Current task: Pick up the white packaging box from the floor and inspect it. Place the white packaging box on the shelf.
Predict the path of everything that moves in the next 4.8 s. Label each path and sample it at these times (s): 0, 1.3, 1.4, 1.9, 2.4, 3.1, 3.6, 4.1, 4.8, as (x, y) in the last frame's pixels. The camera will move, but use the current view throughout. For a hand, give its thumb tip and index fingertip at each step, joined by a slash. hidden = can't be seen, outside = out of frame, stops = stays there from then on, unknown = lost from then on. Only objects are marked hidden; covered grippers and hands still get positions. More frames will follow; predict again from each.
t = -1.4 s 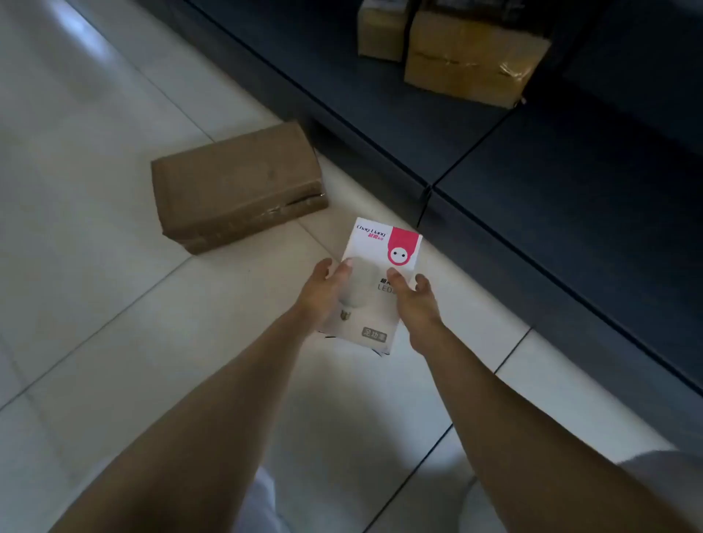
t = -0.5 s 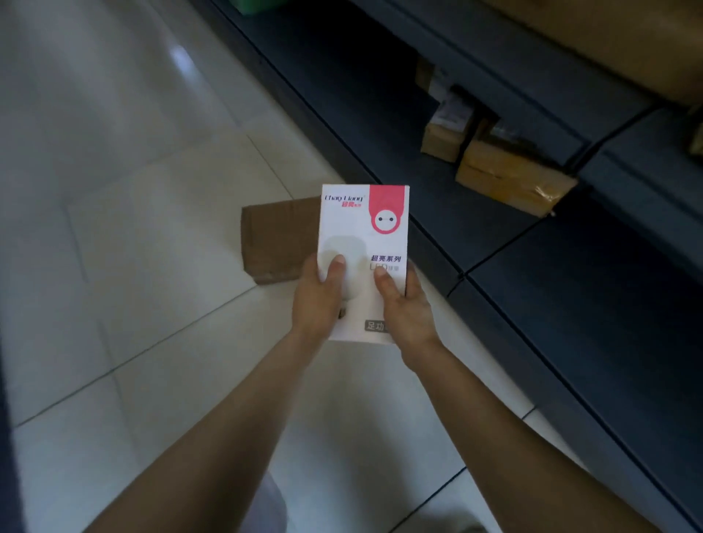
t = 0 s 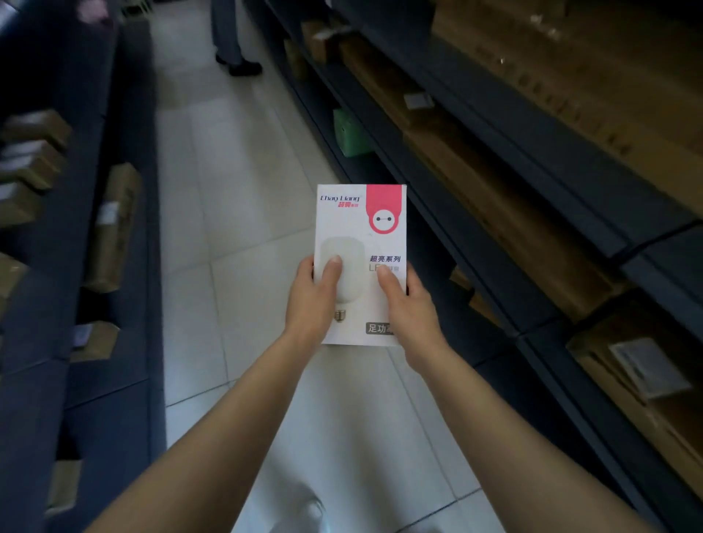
white and pink packaging box: (360, 264) hidden hidden outside hidden hidden outside hidden hidden

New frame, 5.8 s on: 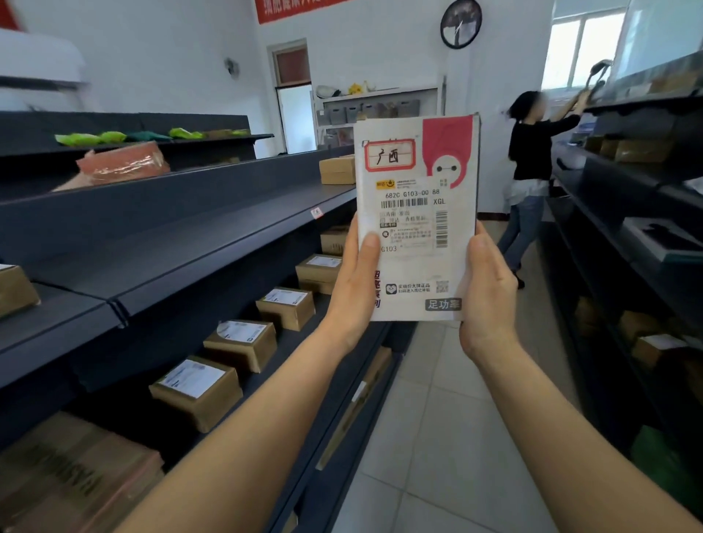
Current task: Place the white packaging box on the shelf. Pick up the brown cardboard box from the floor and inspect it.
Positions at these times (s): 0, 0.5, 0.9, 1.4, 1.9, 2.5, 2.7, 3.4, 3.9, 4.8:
white and pink packaging box: (416, 218) (351, 165) (367, 142) (334, 129) (311, 167) (323, 163) (309, 213) stops
left hand: (377, 234)/(383, 214) (333, 184)/(338, 172) (329, 161)/(323, 149) (300, 142)/(284, 147) (285, 166)/(267, 169) (285, 152)/(269, 150) (296, 141)/(285, 134) (330, 163)/(334, 151) (442, 224)/(457, 211) outside
right hand: (473, 236)/(462, 216) (398, 187)/(394, 175) (379, 164)/(373, 153) (325, 140)/(317, 135) (299, 151)/(293, 158) (312, 141)/(307, 137) (327, 134)/(315, 132) (370, 156)/(360, 156) (495, 227)/(498, 211) outside

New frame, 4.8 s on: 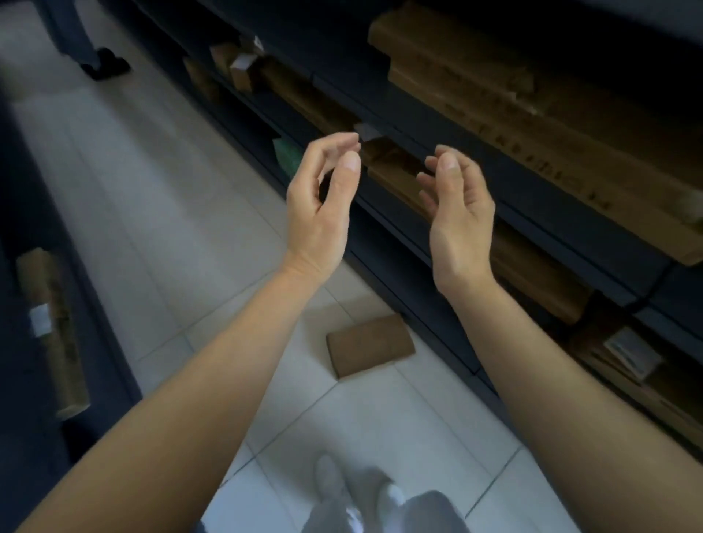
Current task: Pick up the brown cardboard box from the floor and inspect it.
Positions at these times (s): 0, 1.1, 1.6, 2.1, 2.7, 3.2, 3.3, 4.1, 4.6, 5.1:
brown cardboard box: (370, 345) (371, 350) (368, 364) (363, 338) (352, 283) (356, 211) (342, 202) outside outside outside
left hand: (350, 158)/(360, 145) (360, 338)/(351, 328) (359, 351)/(343, 354) (349, 324)/(337, 321) (323, 268)/(310, 275) (246, 174)/(180, 204) (194, 159)/(103, 205) outside outside unknown
right hand: (443, 161)/(431, 148) (384, 348)/(381, 351) (386, 357)/(389, 359) (375, 329)/(380, 324) (372, 257)/(378, 247) (415, 124)/(369, 163) (413, 88)/(356, 141) unknown

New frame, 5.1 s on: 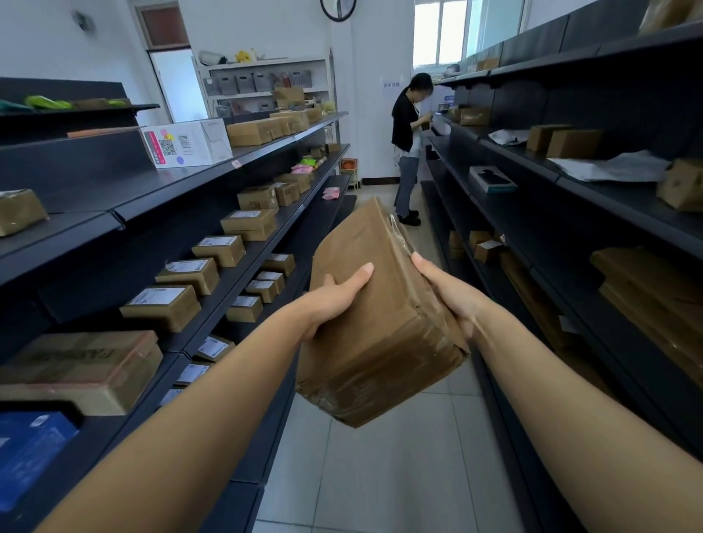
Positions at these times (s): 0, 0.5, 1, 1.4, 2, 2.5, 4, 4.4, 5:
brown cardboard box: (376, 313) (389, 295) (393, 292) (401, 299) (400, 332) (380, 330) (362, 176) (331, 157) (327, 139)
left hand: (375, 256)/(331, 276) (372, 262)/(373, 277) (356, 260)/(352, 258) (361, 252)/(359, 230) (358, 257)/(331, 276) (340, 252)/(330, 297) (314, 206)/(301, 192) (289, 196)/(274, 180) (292, 167)/(284, 158)
right hand: (407, 255)/(392, 280) (412, 255)/(396, 274) (414, 243)/(385, 286) (422, 261)/(401, 284) (411, 320)/(425, 332) (415, 305)/(400, 311) (424, 215)/(422, 199) (388, 198)/(389, 182) (374, 174)/(375, 162)

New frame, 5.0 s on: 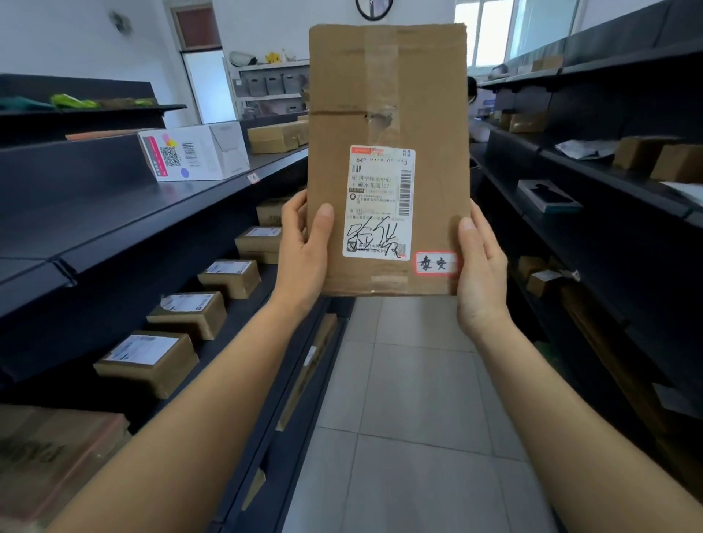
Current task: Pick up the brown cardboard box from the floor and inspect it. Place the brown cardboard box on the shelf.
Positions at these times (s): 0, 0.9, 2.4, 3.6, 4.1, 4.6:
brown cardboard box: (388, 162) (423, 129) (505, 148) (585, 223) (613, 241) (611, 245)
left hand: (327, 206)/(316, 190) (382, 152)/(377, 144) (475, 164)/(476, 161) (572, 210)/(565, 216) (609, 228)/(606, 231) (612, 224)/(608, 233)
right hand: (462, 221)/(460, 199) (461, 165)/(472, 154) (521, 173)/(536, 168) (603, 221)/(621, 235) (625, 232)/(646, 253) (631, 241)/(647, 254)

